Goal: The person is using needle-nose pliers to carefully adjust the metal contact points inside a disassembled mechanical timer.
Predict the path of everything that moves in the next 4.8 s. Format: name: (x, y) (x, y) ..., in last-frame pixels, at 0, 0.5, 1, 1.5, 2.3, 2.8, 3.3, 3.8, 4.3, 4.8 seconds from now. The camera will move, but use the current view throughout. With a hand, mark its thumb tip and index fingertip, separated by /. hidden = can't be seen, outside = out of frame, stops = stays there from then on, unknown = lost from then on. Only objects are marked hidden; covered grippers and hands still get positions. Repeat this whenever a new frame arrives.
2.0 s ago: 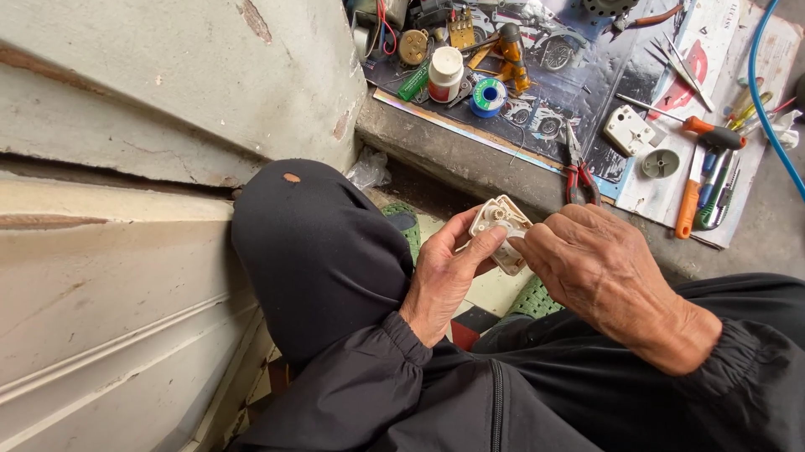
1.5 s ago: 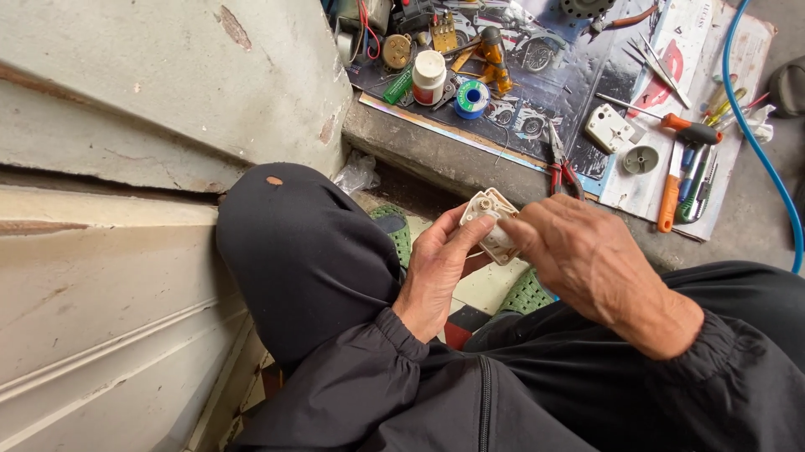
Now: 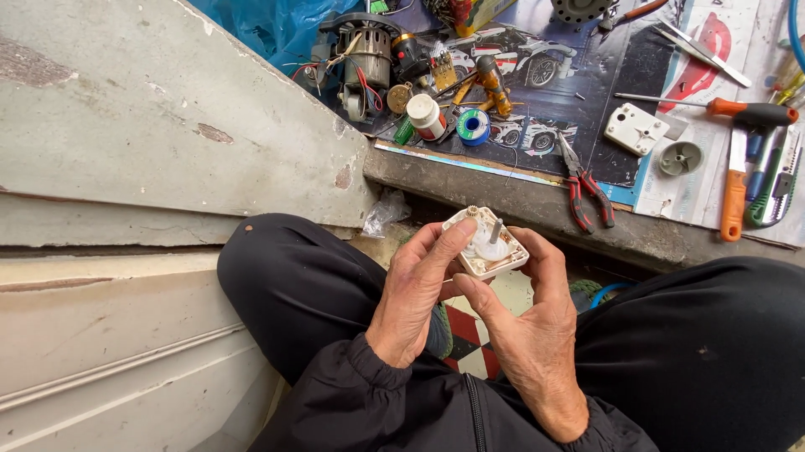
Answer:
left hand: (462, 230)/(473, 239) (470, 233)/(486, 214) (479, 242)/(483, 201) (475, 259)/(481, 205) (468, 260)/(477, 213) (457, 252)/(474, 213) (457, 252)/(473, 213) (454, 253)/(468, 217) (454, 254)/(467, 215) (448, 244)/(470, 214)

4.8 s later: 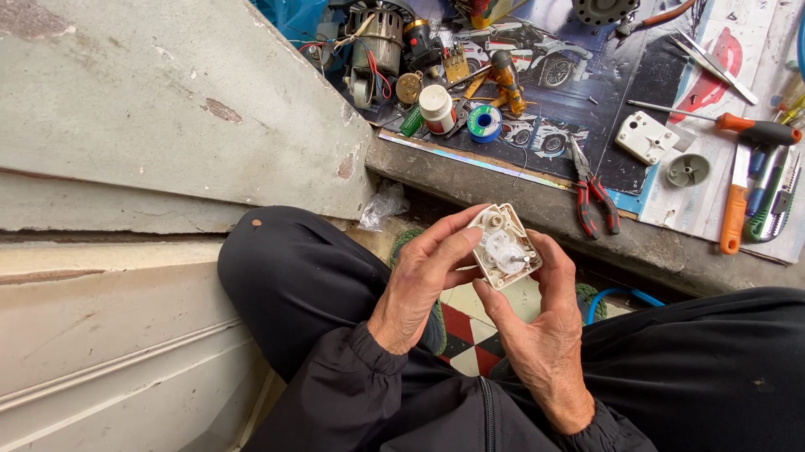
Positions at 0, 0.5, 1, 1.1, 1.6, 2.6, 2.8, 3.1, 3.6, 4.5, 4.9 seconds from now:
left hand: (471, 238)/(490, 209) (478, 259)/(484, 217) (482, 275)/(483, 216) (482, 274)/(483, 217) (478, 272)/(481, 218) (480, 271)/(492, 224) (480, 270)/(492, 224) (481, 269)/(490, 223) (481, 271)/(491, 222) (477, 261)/(492, 224) (474, 262)/(489, 228)
right hand: (481, 296)/(531, 234) (476, 297)/(525, 239) (478, 297)/(526, 239) (478, 298)/(527, 239) (475, 298)/(524, 239) (477, 304)/(513, 248) (477, 301)/(513, 248) (477, 298)/(514, 250) (478, 297)/(511, 248) (483, 298)/(516, 254) (478, 301)/(512, 257)

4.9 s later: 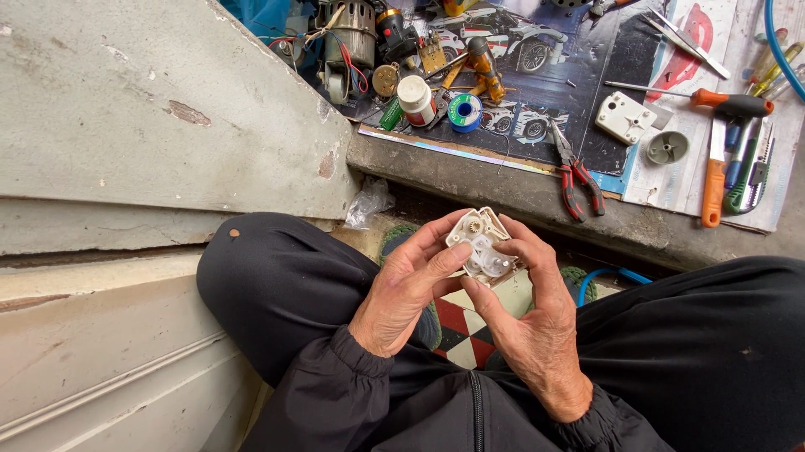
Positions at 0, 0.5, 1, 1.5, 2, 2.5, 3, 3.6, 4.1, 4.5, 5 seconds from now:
open white mechanical timer with gears: (482, 246) (483, 248) (487, 256) (487, 261) (484, 263) (485, 264) (485, 262) (489, 258) (484, 261) stops
left hand: (460, 253)/(474, 217) (461, 259)/(472, 217) (469, 265)/(478, 225) (472, 270)/(481, 228) (471, 274)/(477, 230) (474, 274)/(477, 232) (471, 271)/(478, 231) (466, 265)/(481, 226) (470, 270)/(475, 228) (469, 274)/(478, 232) (471, 276)/(479, 233)
right hand: (467, 292)/(497, 245) (468, 294)/(503, 246) (507, 273)/(515, 254) (504, 276)/(507, 244) (504, 274)/(513, 262) (506, 270)/(518, 266) (506, 264)/(506, 250) (511, 262)/(513, 247) (507, 263)/(507, 251) (505, 270)/(511, 251) (504, 271)/(506, 253)

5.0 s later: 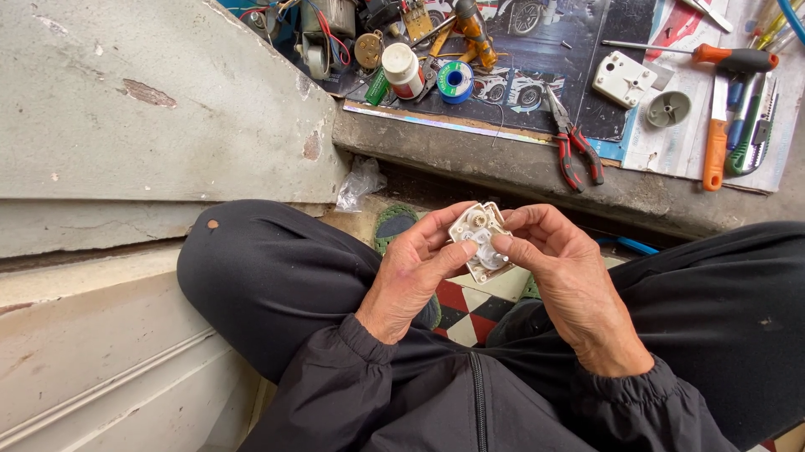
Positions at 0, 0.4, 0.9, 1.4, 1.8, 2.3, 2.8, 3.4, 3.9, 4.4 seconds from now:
left hand: (468, 253)/(474, 208) (469, 253)/(473, 209) (470, 255)/(474, 209) (471, 258)/(476, 211) (470, 256)/(475, 212) (463, 241)/(475, 208) (461, 249)/(478, 209) (467, 274)/(468, 215) (475, 256)/(470, 214) (474, 249)/(475, 221)
right hand: (502, 245)/(502, 227) (502, 244)/(500, 229) (504, 245)/(498, 229) (502, 245)/(502, 230) (501, 247)/(497, 231) (507, 238)/(505, 225) (511, 239)/(510, 226) (518, 241)/(512, 229) (508, 236)/(511, 228) (503, 245)/(506, 230)

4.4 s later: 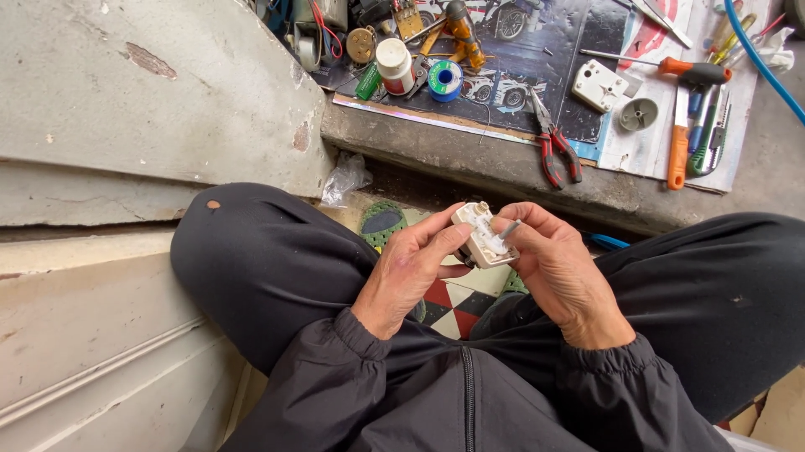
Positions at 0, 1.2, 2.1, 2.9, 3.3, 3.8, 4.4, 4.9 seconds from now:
open white mechanical timer with gears: (483, 235) (473, 222) stops
left hand: (471, 227)/(469, 204) (468, 220)/(466, 185) (476, 223)/(472, 184) (477, 227)/(469, 189) (478, 229)/(470, 193) (477, 231)/(469, 197) (470, 220)/(467, 201) (464, 210)/(466, 197)
right hand: (496, 226)/(499, 213) (487, 222)/(493, 213) (486, 226)/(490, 222) (487, 229)/(492, 231) (485, 228)/(491, 233) (484, 231)/(491, 237) (488, 225)/(491, 231) (487, 225)/(492, 216)

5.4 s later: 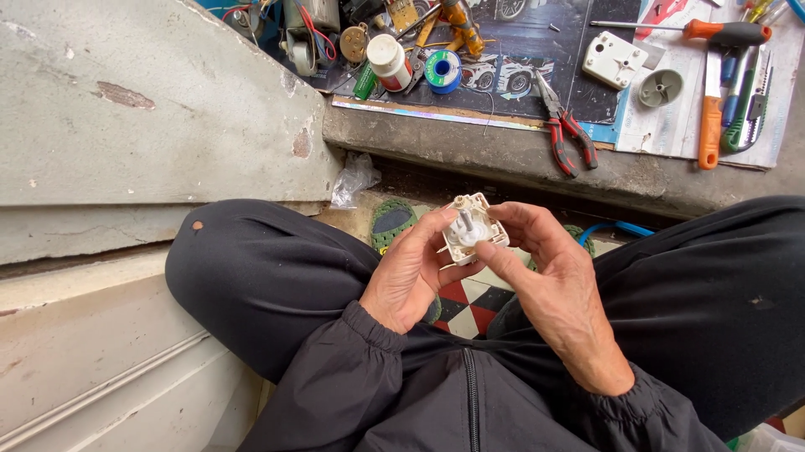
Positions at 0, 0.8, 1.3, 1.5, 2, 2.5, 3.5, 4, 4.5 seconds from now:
left hand: (444, 215)/(466, 211) (448, 221)/(457, 192) (457, 226)/(463, 194) (457, 225)/(465, 195) (464, 233)/(469, 193) (468, 240)/(467, 192) (475, 245)/(470, 195) (474, 247)/(468, 198) (460, 238)/(467, 194)
right hand: (483, 256)/(489, 214) (494, 254)/(501, 206) (484, 252)/(490, 220) (483, 249)/(488, 221) (487, 243)/(492, 220) (489, 243)/(492, 220) (494, 243)/(493, 212) (492, 242)/(491, 215) (495, 249)/(497, 199)

